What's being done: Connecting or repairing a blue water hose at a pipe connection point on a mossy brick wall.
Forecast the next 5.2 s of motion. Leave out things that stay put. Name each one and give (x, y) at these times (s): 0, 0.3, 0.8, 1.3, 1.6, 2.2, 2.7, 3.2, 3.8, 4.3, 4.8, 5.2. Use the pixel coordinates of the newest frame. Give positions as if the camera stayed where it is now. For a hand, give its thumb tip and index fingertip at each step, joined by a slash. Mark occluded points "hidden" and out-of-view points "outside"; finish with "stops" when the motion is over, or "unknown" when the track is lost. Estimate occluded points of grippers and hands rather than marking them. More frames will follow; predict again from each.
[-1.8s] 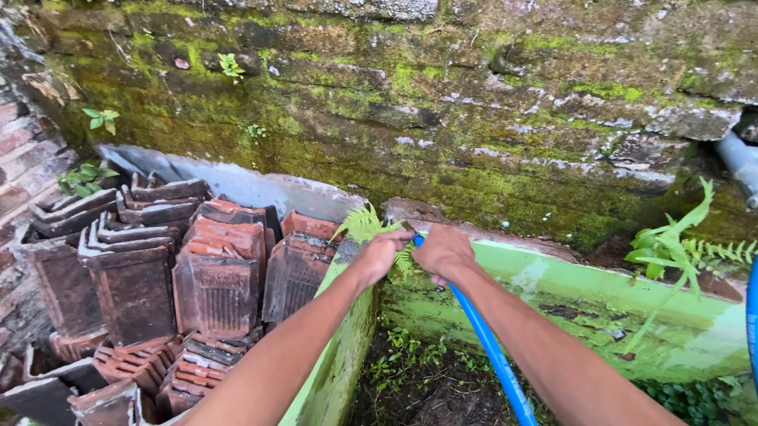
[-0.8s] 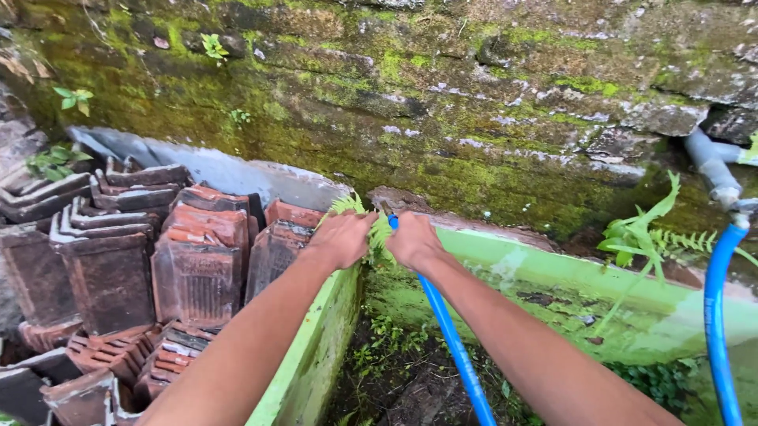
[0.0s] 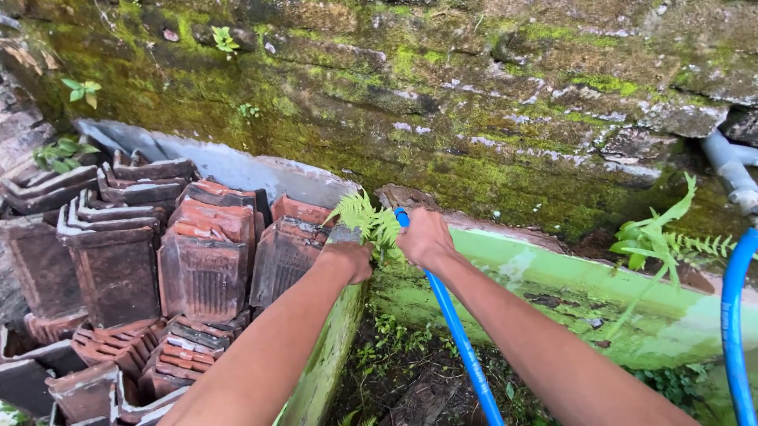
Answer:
blue water hose with brass nozzle: (462, 341) (462, 335) (468, 337) (463, 344) (466, 352) (477, 363) (460, 360) (464, 353) (512, 365) (489, 369) (478, 363) (484, 350)
left hand: (360, 271)/(371, 243) (353, 281)/(360, 259) (356, 279)/(369, 241) (363, 274)/(365, 229) (359, 270)/(358, 222) (353, 265)/(347, 227) (333, 278)/(314, 240) (321, 287)/(301, 264) (302, 242)/(292, 220) (328, 254)/(319, 227) (352, 254)/(359, 227) (341, 235)/(351, 207)
right hand: (407, 234)/(412, 244) (412, 240)/(419, 243) (414, 237)/(416, 244) (411, 241)/(415, 245) (409, 243)/(414, 247) (425, 260)/(415, 237) (413, 271)/(403, 251) (407, 253)/(400, 243) (441, 254)/(435, 236) (434, 256)/(408, 232) (414, 255)/(403, 223) (422, 253)/(429, 252)

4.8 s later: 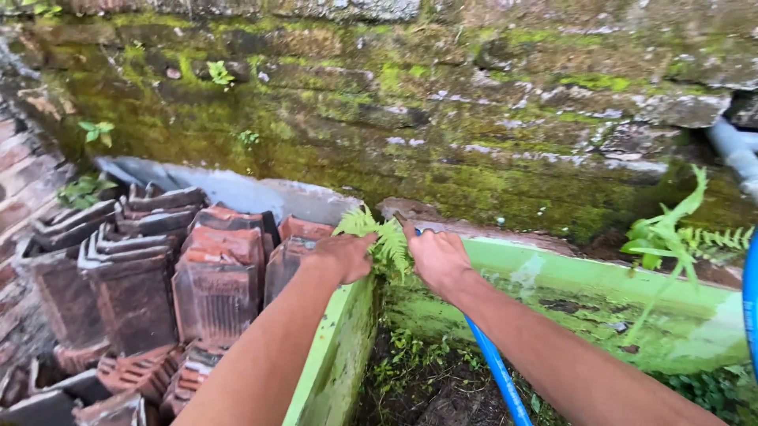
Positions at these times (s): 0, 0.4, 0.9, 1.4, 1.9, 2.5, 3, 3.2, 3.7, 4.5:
blue water hose with brass nozzle: (497, 368) (503, 354) (486, 351) (477, 344) (483, 344) (484, 354) (494, 360) (487, 368) (496, 372) (510, 367)
left hand: (365, 260)/(373, 233) (354, 241)/(364, 213) (355, 248)/(368, 222) (349, 238)/(359, 216) (343, 241)/(356, 222) (339, 244)/(352, 225) (340, 253)/(357, 222) (355, 259)/(375, 229) (360, 254)/(368, 224) (364, 262)/(368, 231)
right hand: (428, 260)/(417, 227) (436, 257)/(443, 256) (433, 259)/(436, 261) (427, 257)/(435, 260) (432, 264)/(444, 269) (428, 273)/(439, 279) (437, 267)/(450, 279) (430, 269)/(441, 280) (430, 274)/(432, 281) (433, 234)/(442, 240)

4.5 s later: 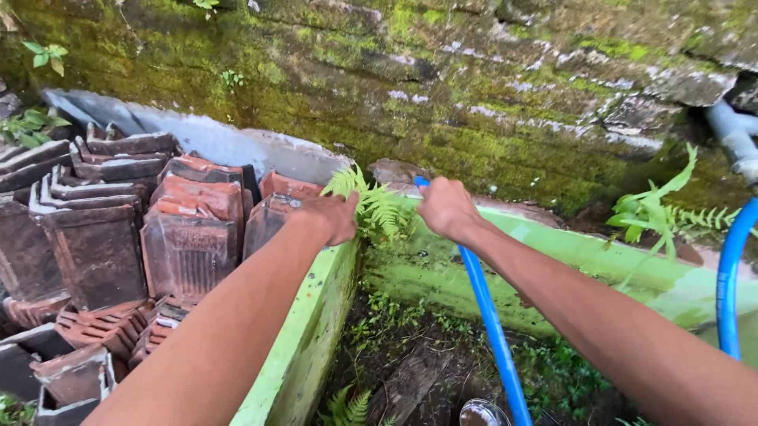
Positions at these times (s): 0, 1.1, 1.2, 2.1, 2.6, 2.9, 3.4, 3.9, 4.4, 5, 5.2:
blue water hose with brass nozzle: (494, 329) (501, 324) (498, 319) (492, 304) (491, 312) (492, 316) (470, 319) (467, 322) (479, 312) (477, 332) (480, 337)
left hand: (350, 226)/(354, 194) (352, 216)/(353, 177) (354, 219)/(354, 181) (341, 230)/(342, 194) (332, 219)/(339, 177) (329, 226)/(350, 191) (334, 223)/(352, 180) (334, 226)/(351, 187) (322, 214)/(350, 182) (317, 224)/(344, 185) (327, 219)/(347, 175)
right hand: (422, 199)/(430, 205) (431, 219)/(421, 193) (428, 215)/(422, 192) (437, 221)/(441, 218) (437, 224)/(438, 220) (436, 234)/(445, 231) (420, 248)/(428, 247) (416, 247)/(425, 251) (422, 241)/(432, 252) (415, 243)/(428, 243) (423, 240)/(429, 238)

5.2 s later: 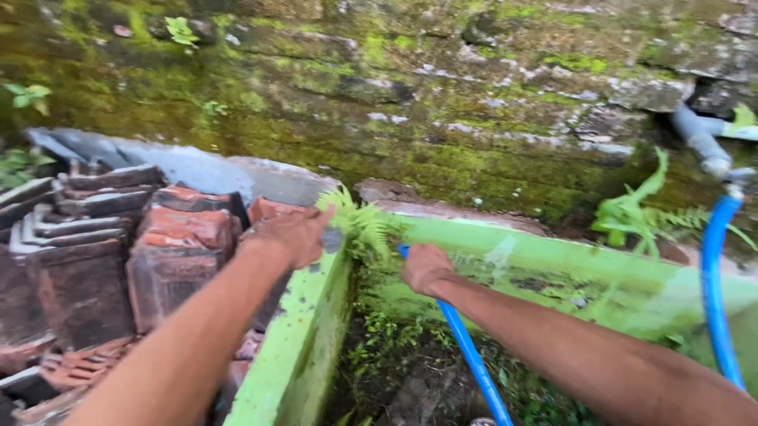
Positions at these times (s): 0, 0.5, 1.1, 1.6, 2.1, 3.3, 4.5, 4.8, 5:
blue water hose with brass nozzle: (474, 359) (472, 343) (482, 347) (460, 355) (483, 362) (475, 341) (458, 338) (474, 342) (446, 341)
left hand: (313, 250)/(331, 206) (315, 248)/(331, 210) (332, 257)/(345, 219) (299, 258)/(319, 228) (346, 258)/(361, 225) (327, 259)/(339, 220) stops
right hand: (411, 264)/(417, 261) (410, 262)/(420, 273) (426, 264)/(422, 220) (400, 277)/(386, 223) (418, 261)/(428, 237) (420, 261)/(424, 262) (408, 264)/(415, 272) (416, 272)/(420, 276) (405, 271)/(413, 280)

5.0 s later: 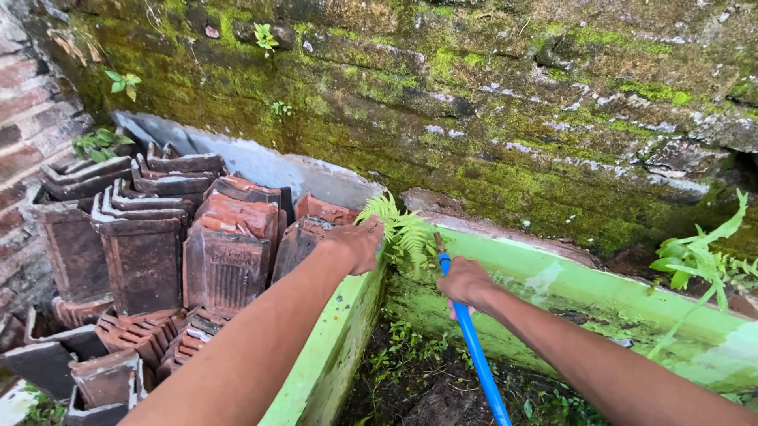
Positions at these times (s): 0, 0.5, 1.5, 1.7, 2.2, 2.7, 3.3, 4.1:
blue water hose with brass nozzle: (480, 360) (484, 363) (487, 365) (485, 360) (487, 353) (499, 355) (531, 385) (498, 361)
left hand: (369, 260)/(380, 224) (365, 260)/(380, 224) (346, 266)/(356, 233) (357, 275)/(372, 239) (381, 261)/(394, 225) (366, 268)/(382, 229) (370, 266)/(386, 229) (359, 264)/(377, 230)
right hand: (445, 281)/(451, 291) (443, 279)/(451, 289) (448, 288)/(447, 294) (451, 280)/(452, 293) (447, 270)/(452, 285) (458, 272)/(464, 284) (462, 283)/(469, 292) (467, 275)/(469, 284)

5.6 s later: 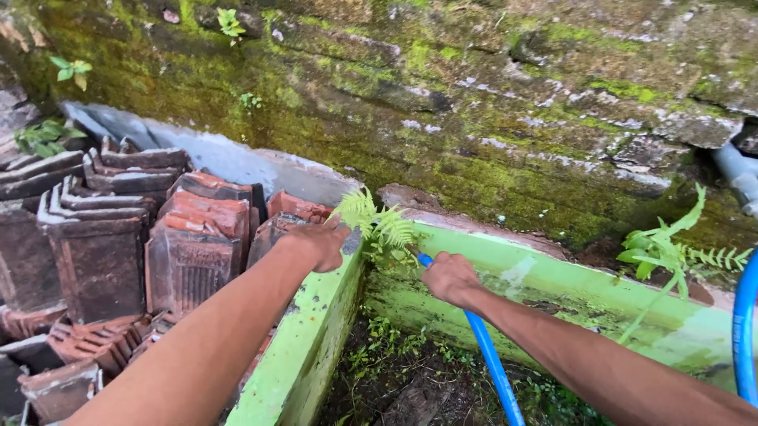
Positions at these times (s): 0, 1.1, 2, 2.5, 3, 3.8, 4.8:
blue water hose with brass nozzle: (494, 363) (586, 372) (713, 416) outside outside outside outside
left hand: (327, 256)/(346, 227) (402, 282)/(423, 257) (747, 313)/(733, 315) (742, 319)/(726, 334) (748, 304)/(739, 321) (756, 319)/outside outside
right hand: (427, 270)/(435, 279) (578, 302)/(577, 310) (727, 317)/(693, 325) (735, 358)/(730, 351) outside outside outside

